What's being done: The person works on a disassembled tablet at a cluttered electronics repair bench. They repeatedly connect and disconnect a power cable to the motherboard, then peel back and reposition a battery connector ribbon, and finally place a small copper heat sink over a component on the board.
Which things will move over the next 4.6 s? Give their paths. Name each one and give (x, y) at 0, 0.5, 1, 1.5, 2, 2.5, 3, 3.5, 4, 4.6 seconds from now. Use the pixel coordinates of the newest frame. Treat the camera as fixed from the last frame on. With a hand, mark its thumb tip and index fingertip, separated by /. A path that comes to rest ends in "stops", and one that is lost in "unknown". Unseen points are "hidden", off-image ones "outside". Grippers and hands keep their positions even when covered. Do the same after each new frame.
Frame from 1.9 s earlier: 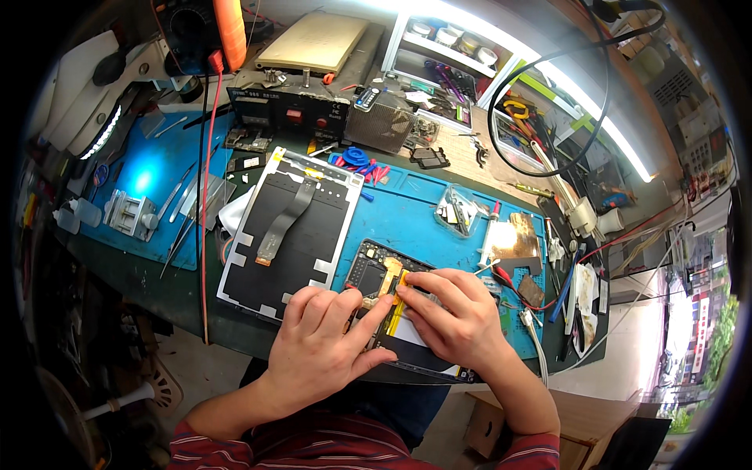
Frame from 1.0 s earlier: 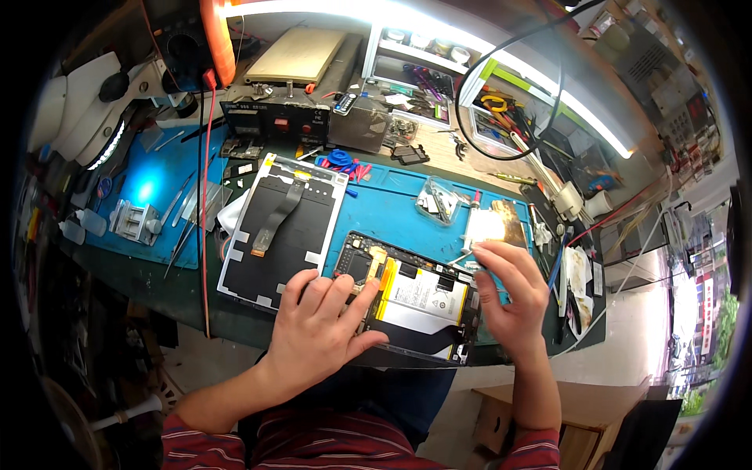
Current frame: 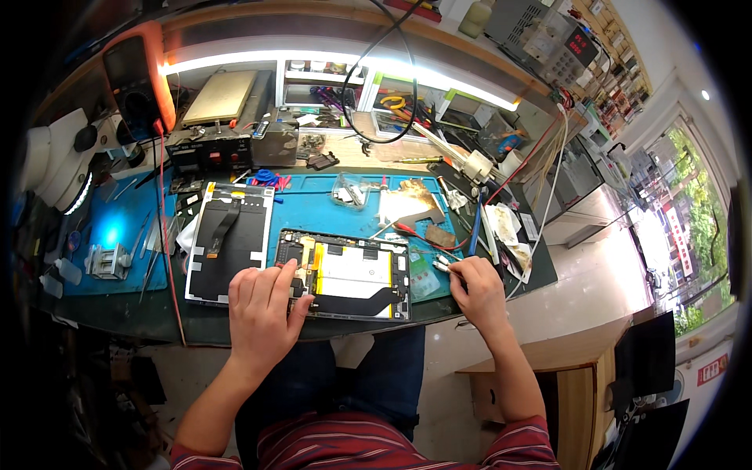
white multi-plug charging cable: (445, 264) (468, 260) (443, 274) (424, 282) (433, 275) (420, 283) (418, 281) (422, 270) (422, 265) (420, 279)
left hand: (303, 297)/(293, 263) (273, 285)/(276, 263) (269, 284)/(273, 262) stops
right hand: (455, 275)/(455, 269) (476, 268)/(478, 256) (447, 280)/(449, 275) (430, 289)/(431, 282) (438, 282)/(439, 274) (425, 290)/(426, 283) (421, 288)/(421, 279) (425, 277)/(430, 264) (425, 270)/(432, 254) (424, 291)/(423, 282)

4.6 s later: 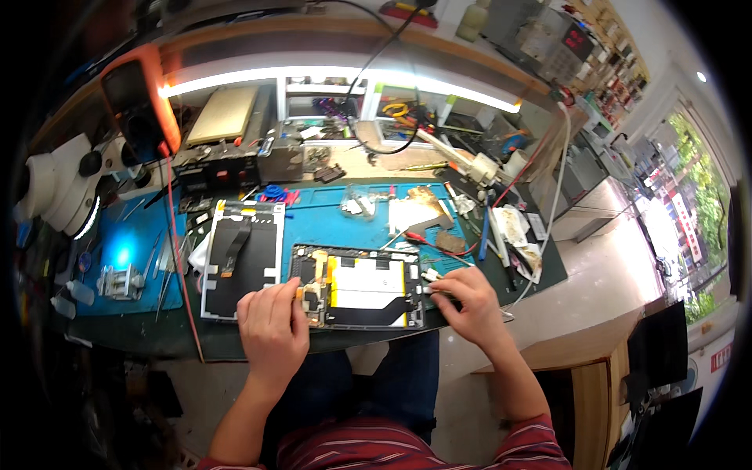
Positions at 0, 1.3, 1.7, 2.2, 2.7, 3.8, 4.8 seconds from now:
left hand: (293, 302)/(294, 281) (290, 300)/(292, 285) (289, 299)/(293, 286) (311, 309)/(311, 276) (321, 318)/(319, 277) (317, 316)/(319, 279) (313, 315)/(317, 279)

